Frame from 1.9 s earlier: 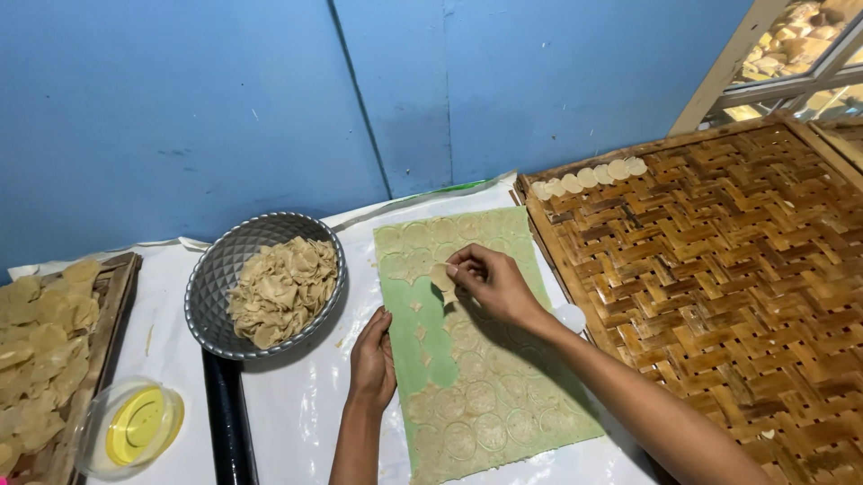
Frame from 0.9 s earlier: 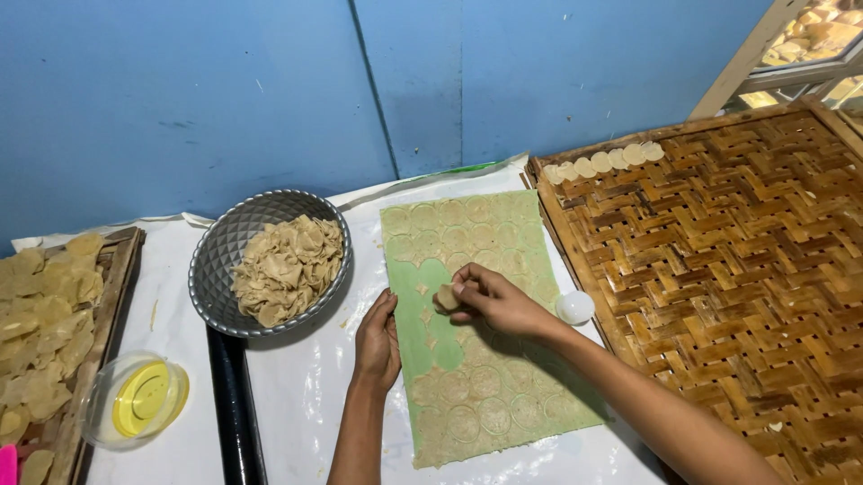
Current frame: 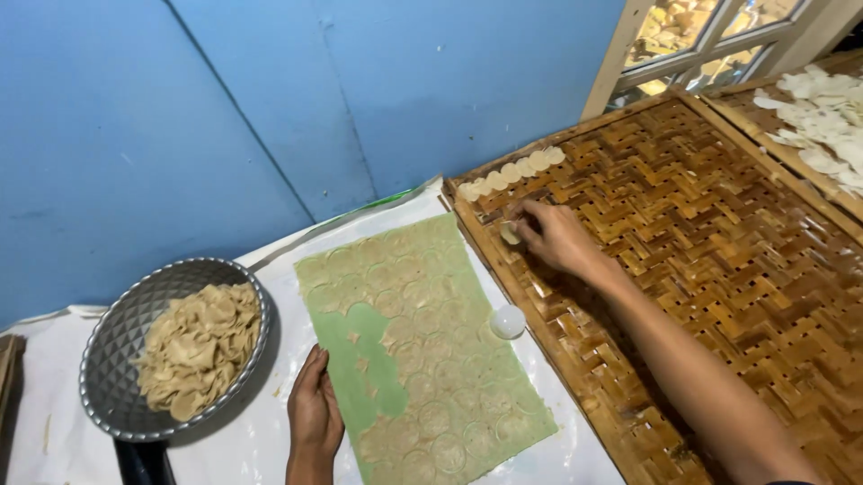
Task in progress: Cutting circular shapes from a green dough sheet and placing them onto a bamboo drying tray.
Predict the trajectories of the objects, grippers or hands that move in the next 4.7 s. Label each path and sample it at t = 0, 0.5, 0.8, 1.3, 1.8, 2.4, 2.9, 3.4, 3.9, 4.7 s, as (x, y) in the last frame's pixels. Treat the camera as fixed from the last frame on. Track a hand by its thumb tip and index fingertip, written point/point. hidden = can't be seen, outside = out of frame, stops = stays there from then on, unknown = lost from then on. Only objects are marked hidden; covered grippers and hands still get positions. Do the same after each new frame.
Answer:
green board with dough sheet: (415, 352) (415, 352) (415, 352) (415, 352) (415, 352) (415, 352) (415, 352) (415, 352) (431, 359) (466, 311)
round dough disc: (510, 233) (560, 160) (561, 157) (570, 152) (563, 152) stops
round dough disc: hidden hidden hidden hidden hidden (321, 303) (321, 303) (326, 304) (326, 309) (535, 215)
left hand: (321, 361)/(329, 341) (317, 378)/(327, 358) (318, 380)/(330, 358) (325, 367)/(333, 348) (323, 365)/(330, 345) (322, 365)/(330, 340) (324, 357)/(330, 336) (330, 361)/(339, 337) (330, 363)/(334, 342) (382, 294)/(398, 283)
right hand: (515, 227)/(513, 225) (570, 156)/(574, 155) (575, 152)/(577, 145) (569, 159)/(574, 144) (500, 322)/(496, 294) (407, 210)/(438, 198) (341, 308)/(335, 297) (339, 301)/(341, 298) (339, 311)/(337, 300) (529, 220)/(521, 219)

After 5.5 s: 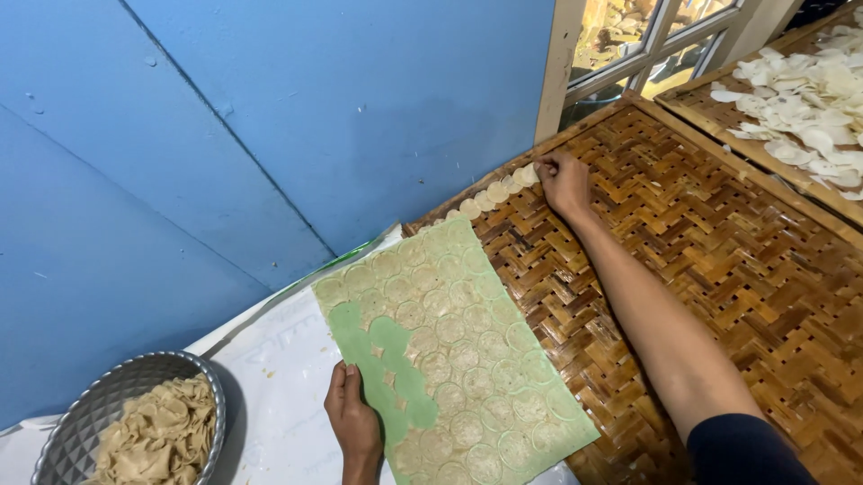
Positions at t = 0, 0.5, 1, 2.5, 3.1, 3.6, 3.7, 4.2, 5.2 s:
round dough disc: hidden (331, 291) (331, 291) (333, 291) (401, 240) (536, 186) (540, 174) (542, 159) (541, 160)
right hand: (540, 168)/(540, 164) (545, 159)/(548, 160) (396, 280)/(388, 272) (335, 295)/(342, 293) (406, 237)/(408, 234) (548, 181)/(546, 179) (555, 171)/(552, 169) (555, 154)/(556, 156) (372, 278)/(363, 264)

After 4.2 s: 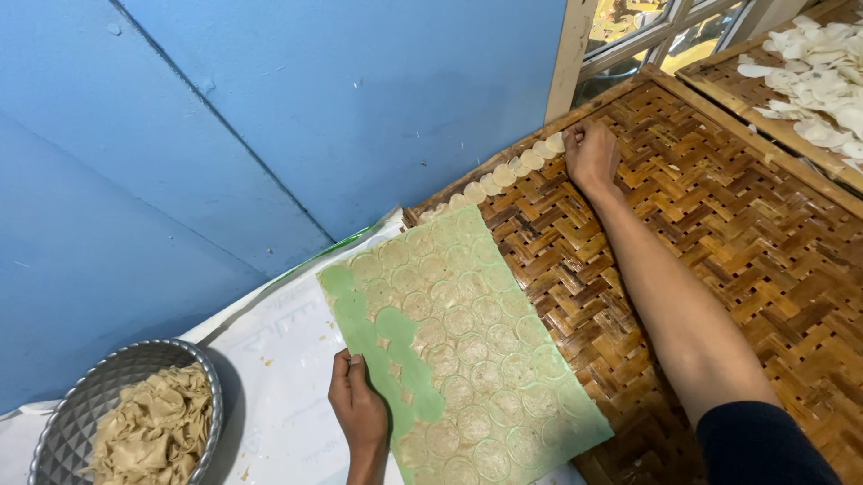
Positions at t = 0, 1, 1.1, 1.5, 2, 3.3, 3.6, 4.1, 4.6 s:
round dough disc: hidden (358, 269) (358, 269) (359, 268) (361, 267) (554, 167) (571, 133) (572, 138) (566, 134)
right hand: (570, 137)/(571, 140) (373, 273)/(365, 258) (373, 273)/(364, 258) (366, 264)/(369, 260) (365, 267)/(367, 259) (566, 163)/(564, 162) (582, 131)/(583, 130) (583, 130)/(590, 116) (403, 285)/(393, 273)

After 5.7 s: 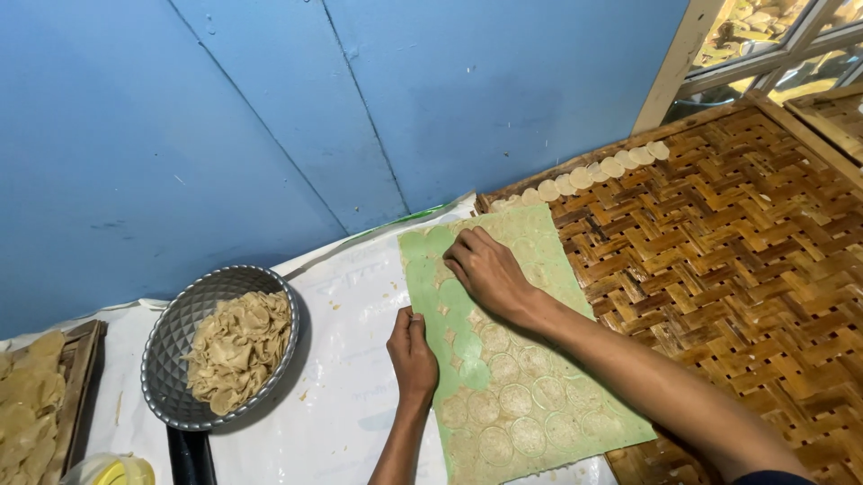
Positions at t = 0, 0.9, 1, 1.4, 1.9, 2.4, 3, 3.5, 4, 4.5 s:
round dough disc: (449, 268) (511, 251) (561, 238) (673, 167) (674, 135) stops
round dough disc: hidden hidden hidden hidden hidden hidden (484, 282) (483, 283) (491, 280) (519, 282)
right hand: (449, 261)/(451, 257) (518, 244)/(516, 241) (564, 234)/(561, 229) (682, 163)/(684, 163) (687, 131)/(689, 128) (640, 159)/(641, 151) (494, 285)/(490, 278) (495, 285)/(493, 276) (499, 275)/(494, 274) (527, 283)/(523, 278)

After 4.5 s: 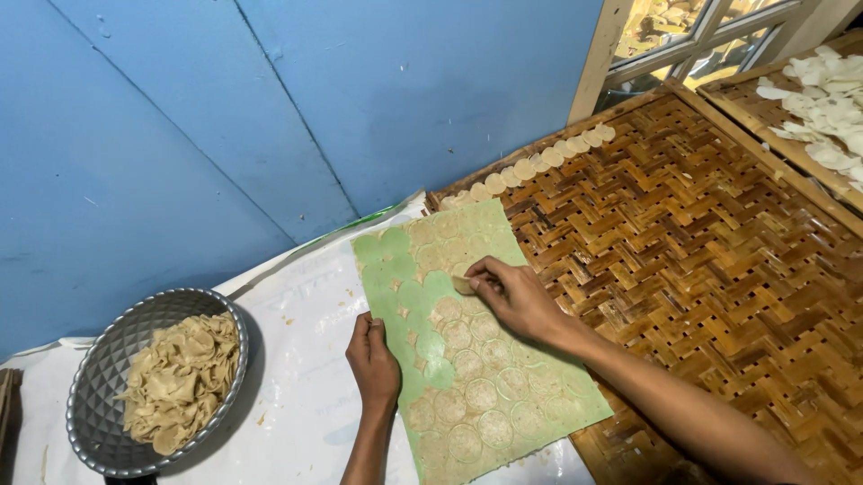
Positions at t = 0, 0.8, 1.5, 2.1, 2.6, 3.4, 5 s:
round dough disc: (464, 284) (498, 272) (601, 153) (611, 113) (620, 123) stops
round dough disc: hidden hidden hidden hidden hidden (458, 308) (522, 251)
right hand: (473, 284)/(469, 279) (510, 263)/(501, 269) (610, 151)/(608, 149) (624, 116)/(624, 112) (617, 128)/(621, 117) (467, 309)/(466, 301) (526, 252)/(522, 242)

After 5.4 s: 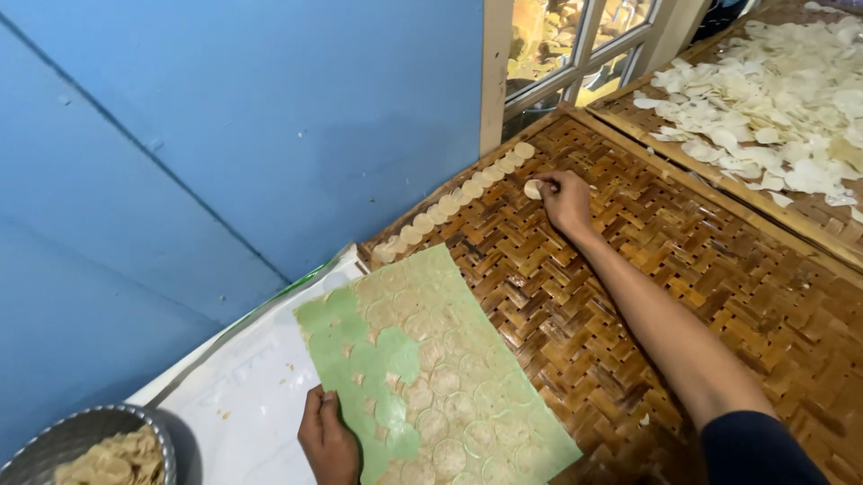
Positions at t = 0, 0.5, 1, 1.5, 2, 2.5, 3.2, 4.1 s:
round dough disc: (534, 189) (540, 141) (543, 146) (542, 158) stops
round dough disc: hidden hidden hidden (425, 397) (425, 397) (427, 399) (430, 383) (430, 370)
right hand: (541, 187)/(537, 181) (546, 140)/(547, 135) (552, 137)/(552, 130) (475, 256)/(470, 248) (435, 389)/(428, 381) (430, 401)/(435, 398) (448, 389)/(430, 375) (436, 381)/(433, 366)

